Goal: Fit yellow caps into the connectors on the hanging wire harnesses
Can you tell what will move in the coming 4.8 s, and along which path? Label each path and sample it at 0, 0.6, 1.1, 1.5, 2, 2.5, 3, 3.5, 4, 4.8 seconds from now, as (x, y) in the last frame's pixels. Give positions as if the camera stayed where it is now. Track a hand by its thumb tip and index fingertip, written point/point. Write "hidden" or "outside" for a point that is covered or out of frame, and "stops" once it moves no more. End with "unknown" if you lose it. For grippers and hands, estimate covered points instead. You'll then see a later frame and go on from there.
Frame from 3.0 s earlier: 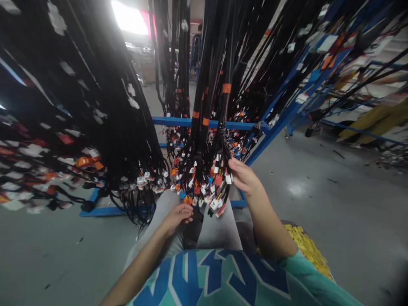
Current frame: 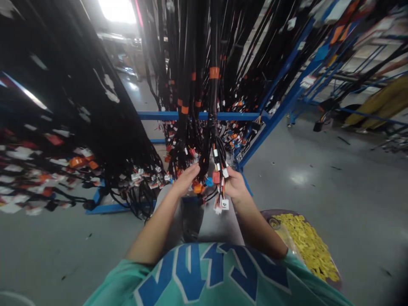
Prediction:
black wire harness with coloured connectors: (212, 157) (208, 170) (205, 163) (202, 163) (199, 161) (197, 153) (196, 147) (200, 152) (204, 151) (213, 151)
left hand: (201, 167)/(205, 165) (206, 195)/(203, 186) (202, 181)/(200, 178) (202, 184)/(199, 180) (202, 175)/(202, 174) (199, 163)/(199, 163) (196, 164)/(194, 162) (195, 178)/(195, 169) (208, 168)/(206, 165) (213, 148)/(219, 159)
right hand: (221, 168)/(217, 168) (209, 191)/(205, 193) unknown

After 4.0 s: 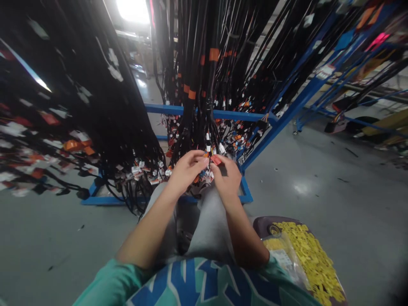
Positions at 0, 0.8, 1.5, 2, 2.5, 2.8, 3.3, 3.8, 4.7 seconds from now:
black wire harness with coloured connectors: (207, 143) (216, 143) (220, 146) (219, 144) (219, 142) (208, 144) (202, 145) stops
small yellow cap: hidden hidden hidden hidden hidden hidden (229, 184) (217, 179) (213, 169)
left hand: (209, 161)/(207, 158) (216, 140)/(222, 152) (214, 142)/(225, 155) unknown
right hand: (212, 163)/(212, 157) outside (285, 264)/(287, 268) (294, 267)/(297, 268) (349, 274)/(343, 278) (284, 221)/(283, 218) (230, 186)/(229, 180) (217, 181)/(217, 175) (215, 172)/(213, 173)

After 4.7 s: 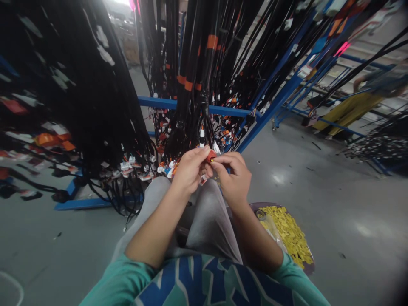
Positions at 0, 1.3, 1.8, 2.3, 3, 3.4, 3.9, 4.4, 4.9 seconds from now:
black wire harness with coloured connectors: (203, 136) (203, 136) (205, 138) (208, 146) (208, 150) (204, 150) (207, 155) (208, 154) (211, 153)
left hand: (214, 143)/(214, 157) (212, 148)/(210, 158) (210, 161)/(204, 147) (204, 152)/(203, 155) (206, 179)/(208, 178) (209, 166)/(208, 168) (210, 182)/(210, 178) (213, 189)/(217, 177) (216, 186)/(219, 179)
right hand: (214, 161)/(212, 162) (217, 158)/(214, 156) (199, 166)/(199, 162) (209, 172)/(206, 165) (211, 166)/(214, 159) (220, 194)/(220, 186) (226, 191)/(222, 182) (218, 185)/(222, 176) (214, 184)/(213, 177)

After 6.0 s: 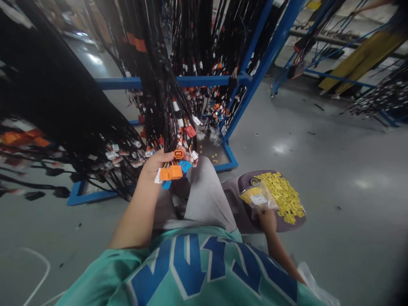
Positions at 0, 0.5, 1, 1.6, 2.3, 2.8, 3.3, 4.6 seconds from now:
black wire harness with coloured connectors: (171, 123) (168, 122) (165, 123) (164, 124) (164, 132) (165, 133) stops
left hand: (175, 156)/(182, 153) (170, 157)/(178, 156) (158, 159)/(165, 160) (155, 158)/(162, 161) (148, 161)/(159, 161) (150, 162)/(162, 162) (153, 160)/(162, 161) (154, 163)/(165, 163)
right hand: (257, 208)/(260, 209) (263, 207)/(263, 211) (277, 209)/(276, 210) (260, 182)/(257, 178) (189, 169)/(185, 165) (186, 173)/(185, 161) (183, 171)/(181, 161) (184, 171)/(184, 158)

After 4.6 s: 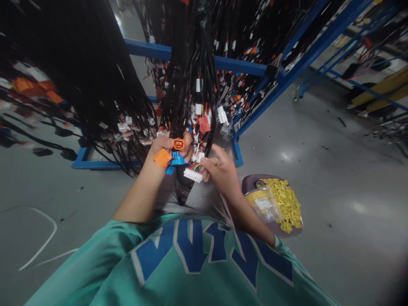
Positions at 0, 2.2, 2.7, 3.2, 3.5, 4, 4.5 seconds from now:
right hand: (201, 158)/(202, 145) (197, 162)/(200, 147) (200, 162)/(200, 148) (202, 162)/(198, 150) stops

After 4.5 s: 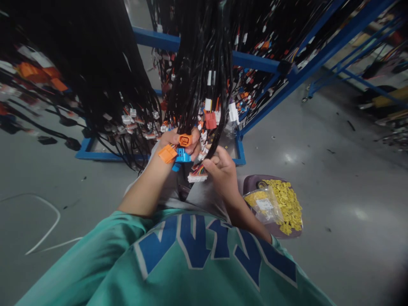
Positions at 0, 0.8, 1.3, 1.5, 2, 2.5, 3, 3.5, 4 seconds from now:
left hand: (178, 138)/(187, 140) (180, 138)/(188, 144) (183, 135)/(188, 143) (181, 139)/(187, 142) (183, 137)/(188, 143) (181, 138)/(189, 143) (183, 140)/(192, 143) (184, 140)/(191, 142) (186, 141)/(195, 144)
right hand: (203, 159)/(203, 148) (206, 153)/(205, 148) (206, 152)/(205, 148) (206, 153)/(205, 148) (207, 153)/(205, 149) (209, 153)/(205, 149) (208, 152)/(206, 150) (211, 159)/(206, 152) (207, 155)/(207, 150)

